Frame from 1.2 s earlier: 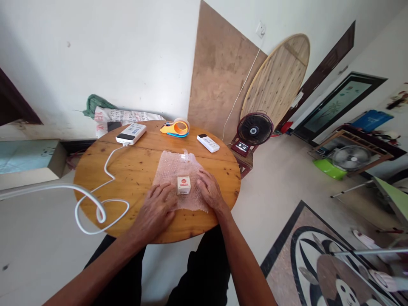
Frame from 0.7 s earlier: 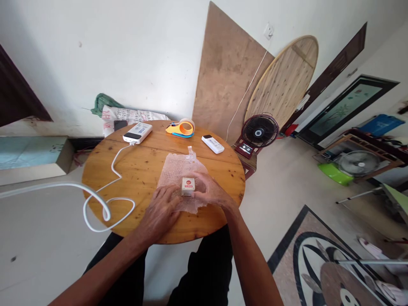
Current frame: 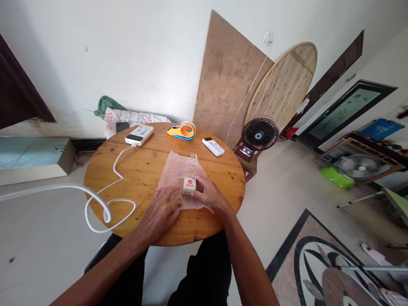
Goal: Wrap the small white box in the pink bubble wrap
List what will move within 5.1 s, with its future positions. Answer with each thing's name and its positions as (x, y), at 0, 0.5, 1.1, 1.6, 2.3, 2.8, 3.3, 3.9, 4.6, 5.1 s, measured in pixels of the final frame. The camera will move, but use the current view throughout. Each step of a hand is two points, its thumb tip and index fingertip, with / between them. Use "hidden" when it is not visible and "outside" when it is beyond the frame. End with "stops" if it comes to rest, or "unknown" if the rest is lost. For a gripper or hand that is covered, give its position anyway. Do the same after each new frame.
small white box with red logo: (189, 185) (189, 185) (189, 194) stops
left hand: (175, 205)/(181, 204) (184, 183)/(184, 182) (186, 193)/(182, 194) (189, 188)/(189, 187) (184, 186)/(189, 185) (176, 185)/(181, 180) (189, 203)/(201, 195) (197, 208)/(202, 201) (178, 213)/(189, 202) (183, 205)/(192, 194)
right hand: (192, 193)/(188, 177) (199, 191)/(199, 181) (200, 196)/(200, 199) (201, 193)/(201, 195) (203, 191)/(207, 196) (206, 191)/(209, 196) (205, 191)/(209, 196) (211, 190)/(211, 191) (193, 199)/(184, 195) (199, 200)/(191, 196)

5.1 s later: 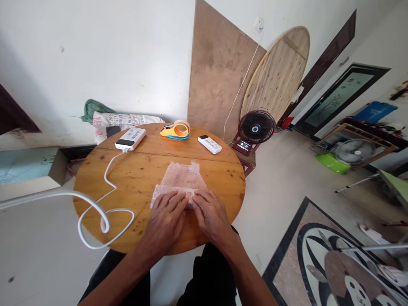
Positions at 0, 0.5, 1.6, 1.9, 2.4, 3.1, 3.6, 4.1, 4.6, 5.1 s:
pink bubble wrap sheet: (182, 185) (186, 186) (183, 185) (184, 186) (180, 182) (178, 188) (178, 187) (183, 182) (186, 179) (195, 187)
left hand: (182, 210)/(191, 199) (178, 199)/(183, 178) (180, 191)/(182, 193) (180, 192)/(182, 193) (179, 191)/(184, 181) (159, 205)/(150, 191) (166, 198)/(165, 203) (181, 194)/(177, 198) (184, 204)/(188, 199) (184, 208)/(190, 206)
right hand: (198, 204)/(189, 200) (191, 212)/(189, 185) (190, 207)/(188, 185) (197, 196)/(197, 184) (190, 202)/(185, 199) (189, 203)/(183, 201) (189, 203)/(184, 202) (188, 203)/(184, 197) (193, 205)/(186, 190) (204, 210)/(201, 185)

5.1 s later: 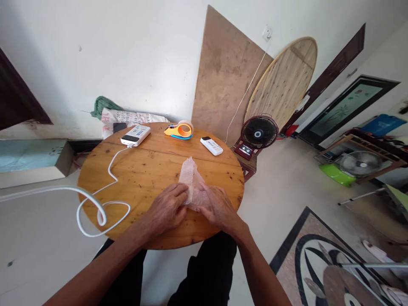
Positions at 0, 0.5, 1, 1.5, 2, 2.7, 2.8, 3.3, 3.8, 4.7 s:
pink bubble wrap sheet: (194, 185) (195, 185) (194, 185) (192, 183) (189, 181) (187, 182) (187, 182) (185, 182) (186, 180) (188, 183)
left hand: (182, 204)/(188, 203) (184, 200)/(187, 202) (183, 201)/(192, 197) (185, 200)/(193, 199) (184, 200)/(195, 197) (179, 199)/(188, 201) (180, 198)/(187, 201) (180, 197)/(186, 191) (186, 192)/(183, 195) (183, 193)/(182, 194)
right hand: (201, 208)/(200, 183) (205, 195)/(206, 189) (203, 198)/(210, 186) (198, 190)/(201, 180) (193, 186)/(197, 173) (190, 187)/(193, 176) (190, 188)/(193, 177) (189, 196)/(190, 177) (189, 201)/(187, 176) (194, 176)/(188, 174)

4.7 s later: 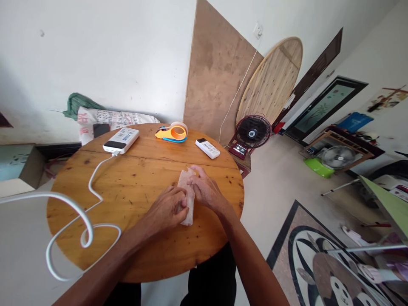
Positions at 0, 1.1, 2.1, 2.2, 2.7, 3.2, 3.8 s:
small white box with red logo: (191, 205) (191, 205) (186, 194) (186, 194) (185, 201) (184, 208) (183, 214)
pink bubble wrap sheet: (187, 196) (187, 193) (186, 193) (186, 192) (186, 197) (185, 206) (183, 215)
left hand: (182, 207)/(181, 209) (183, 207)/(190, 205) (181, 208)/(188, 201) (181, 208)/(188, 201) (182, 207)/(180, 195) (187, 206)/(181, 186) (184, 211)/(182, 208)
right hand: (193, 187)/(186, 185) (190, 179)/(191, 182) (189, 180)/(191, 180) (188, 182)/(191, 181) (189, 189)/(192, 187) (188, 206)/(192, 204) (191, 218)/(187, 218)

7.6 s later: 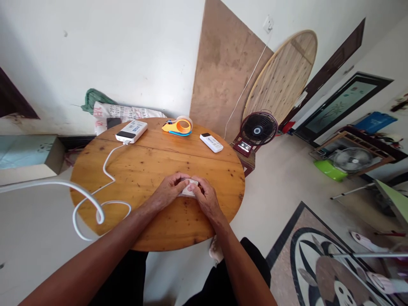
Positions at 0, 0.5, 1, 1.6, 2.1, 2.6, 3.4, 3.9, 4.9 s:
left hand: (190, 182)/(192, 180) (190, 181)/(192, 181) (189, 178)/(191, 177) (190, 178)/(192, 180) (192, 180)/(193, 180) (191, 181)/(193, 179) (190, 177)/(189, 171) stops
right hand: (193, 186)/(190, 179) (195, 186)/(191, 177) (194, 188)/(188, 182) (195, 193)/(187, 186) (198, 190)/(193, 181) (195, 193)/(190, 187) (198, 188)/(197, 176) (196, 190)/(193, 179) (194, 176)/(191, 180)

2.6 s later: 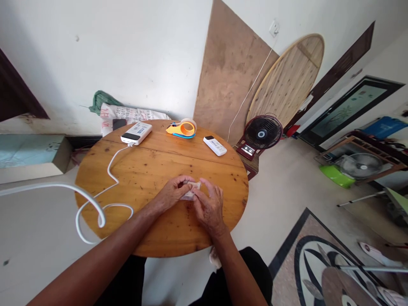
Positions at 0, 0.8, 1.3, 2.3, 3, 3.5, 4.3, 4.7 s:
left hand: (194, 185)/(196, 184) (193, 181)/(192, 174) (190, 181)/(189, 173) (194, 183)/(192, 172) (193, 184)/(192, 178) (194, 185)/(193, 175) stops
right hand: (198, 197)/(193, 191) (201, 193)/(200, 180) (198, 194)/(196, 183) (197, 180)/(194, 185) (198, 196)/(191, 187) (196, 195)/(194, 187) (195, 195)/(193, 185) (195, 195)/(192, 185)

